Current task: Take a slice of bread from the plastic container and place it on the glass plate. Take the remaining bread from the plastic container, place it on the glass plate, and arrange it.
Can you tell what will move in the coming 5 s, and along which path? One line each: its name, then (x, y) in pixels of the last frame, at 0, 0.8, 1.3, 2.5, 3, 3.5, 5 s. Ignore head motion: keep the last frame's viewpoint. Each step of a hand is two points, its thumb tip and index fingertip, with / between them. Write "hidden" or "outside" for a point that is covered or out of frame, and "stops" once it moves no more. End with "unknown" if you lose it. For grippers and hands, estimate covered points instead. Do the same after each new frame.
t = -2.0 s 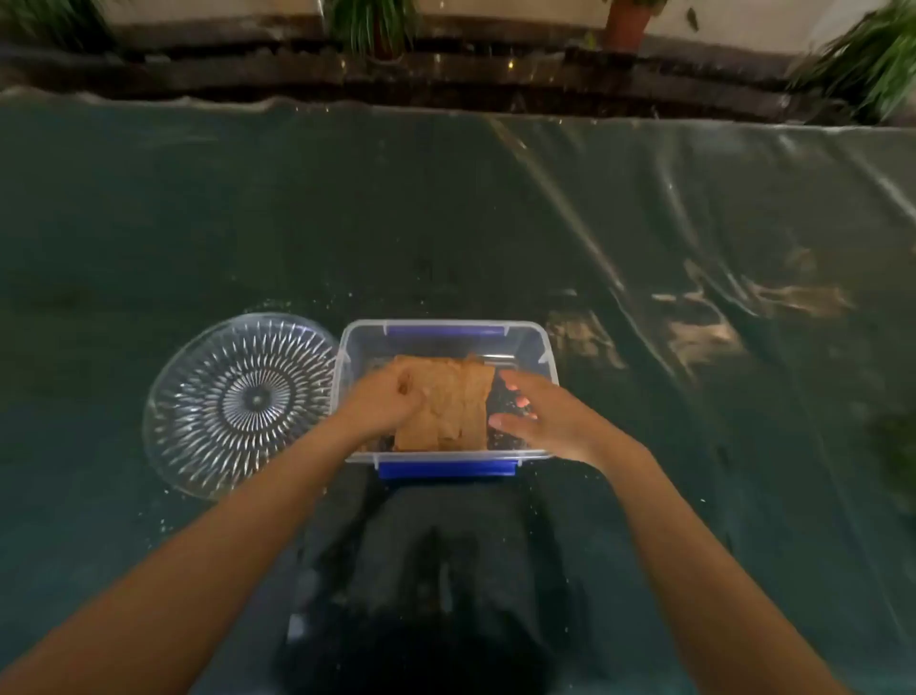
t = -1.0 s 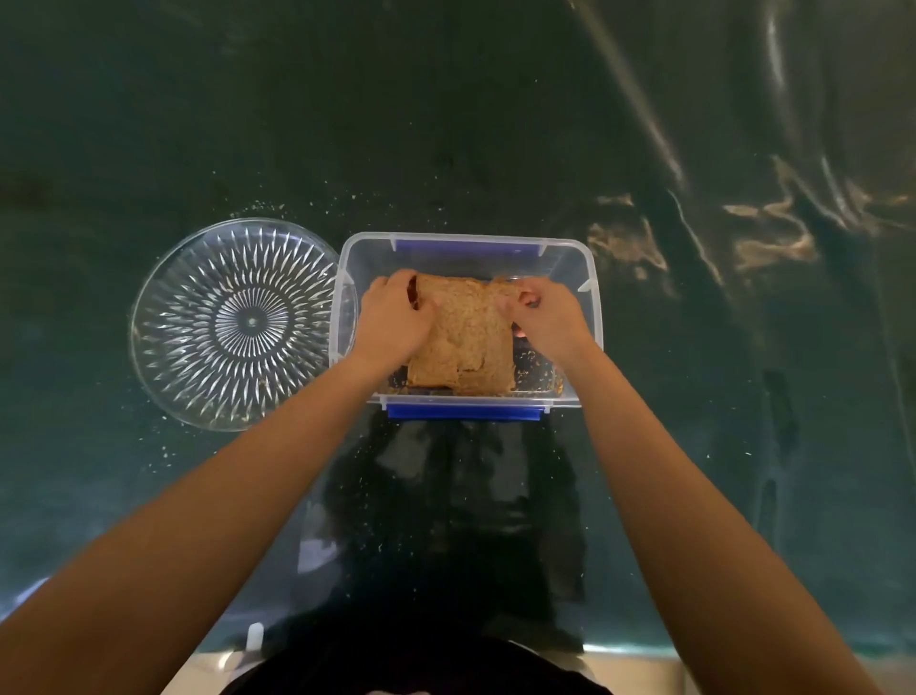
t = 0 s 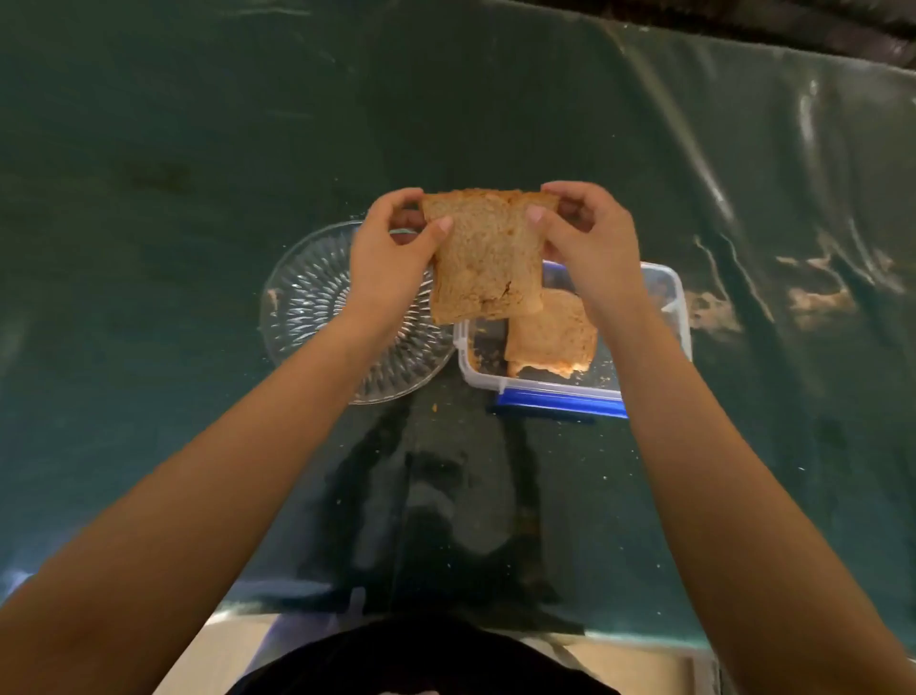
slice of brown bread: (487, 254) (366, 283) (372, 289) (366, 284) stops
stack of brown bread slices: (551, 335) (551, 335) (551, 335) (551, 335) (553, 331) (557, 335) (366, 281)
left hand: (446, 217)/(425, 191) (330, 245)/(318, 232) (326, 262)/(331, 254) (534, 253)/(531, 260) (541, 294)/(525, 300) (545, 293)/(536, 289) (336, 265)/(336, 249)
right hand: (532, 209)/(541, 188) (396, 243)/(408, 240) (406, 261)/(396, 265) (585, 268)/(590, 259) (599, 311)/(602, 308) (592, 303)/(587, 310) (394, 243)/(399, 254)

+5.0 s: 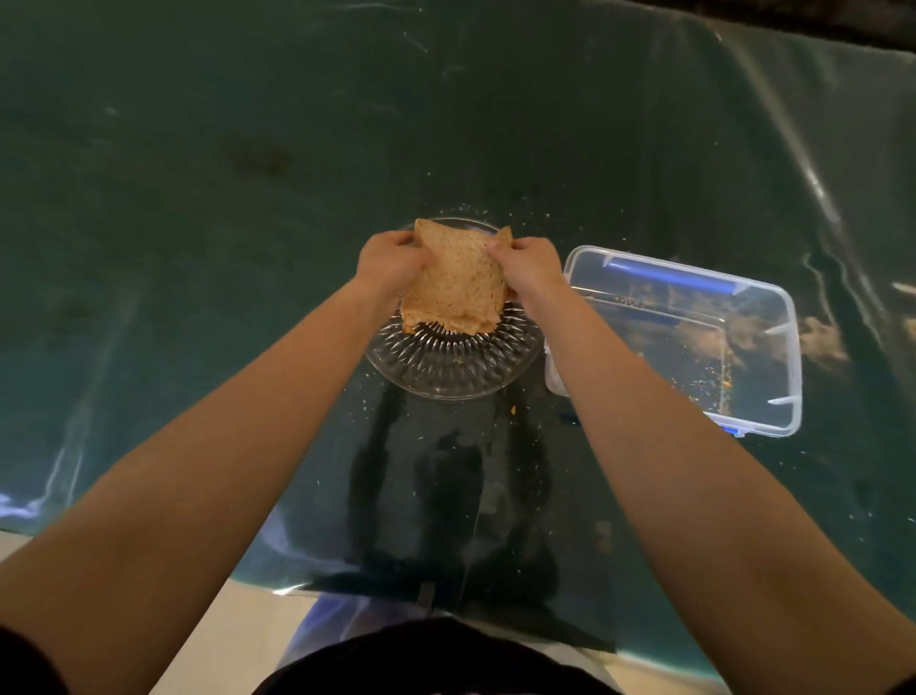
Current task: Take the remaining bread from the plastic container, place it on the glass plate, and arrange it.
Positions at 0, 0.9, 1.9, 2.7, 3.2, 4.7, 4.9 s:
stack of brown bread slices: (457, 278) (460, 283) (463, 260) (458, 265) (456, 281) (460, 289) (461, 291)
left hand: (433, 260)/(431, 244) (421, 269)/(406, 242) (440, 256)/(435, 239) (430, 262)/(430, 246) (429, 274)/(428, 262) (425, 275)/(430, 264) (427, 282)/(432, 274)
right hand: (490, 241)/(490, 252) (475, 270)/(513, 246) (473, 259)/(504, 249) (464, 263)/(498, 251) (462, 275)/(496, 265) (469, 284)/(501, 271) (471, 286)/(502, 272)

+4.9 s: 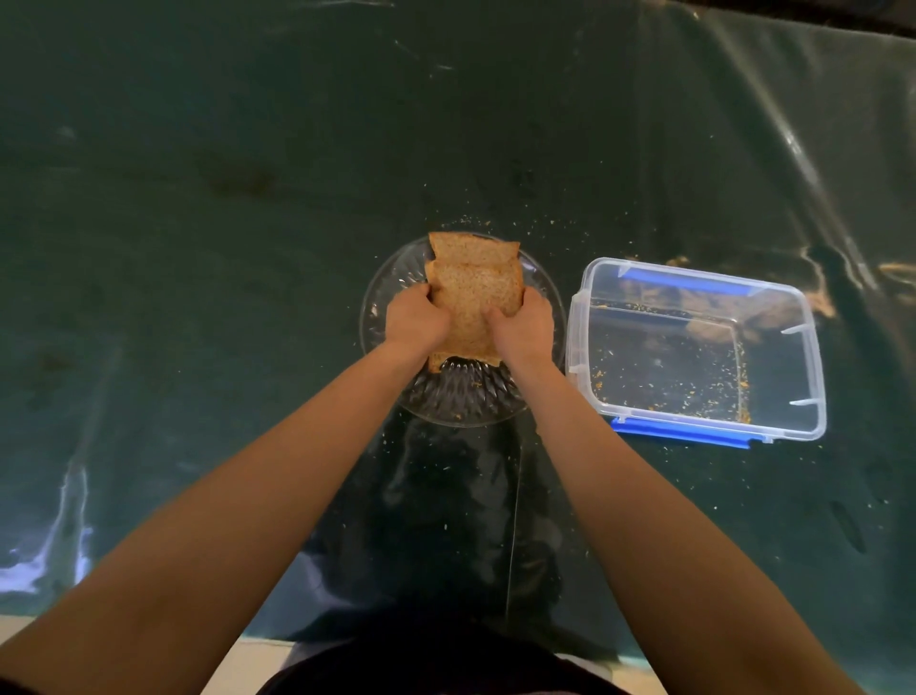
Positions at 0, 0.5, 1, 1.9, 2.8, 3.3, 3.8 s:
stack of brown bread slices: (472, 311) (471, 313) (470, 326) (470, 344) stops
left hand: (438, 305)/(440, 295) (433, 303)/(441, 300) (428, 322)/(435, 325) (424, 352)/(427, 353) (424, 341)/(427, 344) (421, 348)/(426, 349) (429, 350)/(432, 342)
right hand: (485, 306)/(513, 288) (498, 307)/(519, 291) (490, 322)/(518, 309) (501, 356)/(519, 339) stops

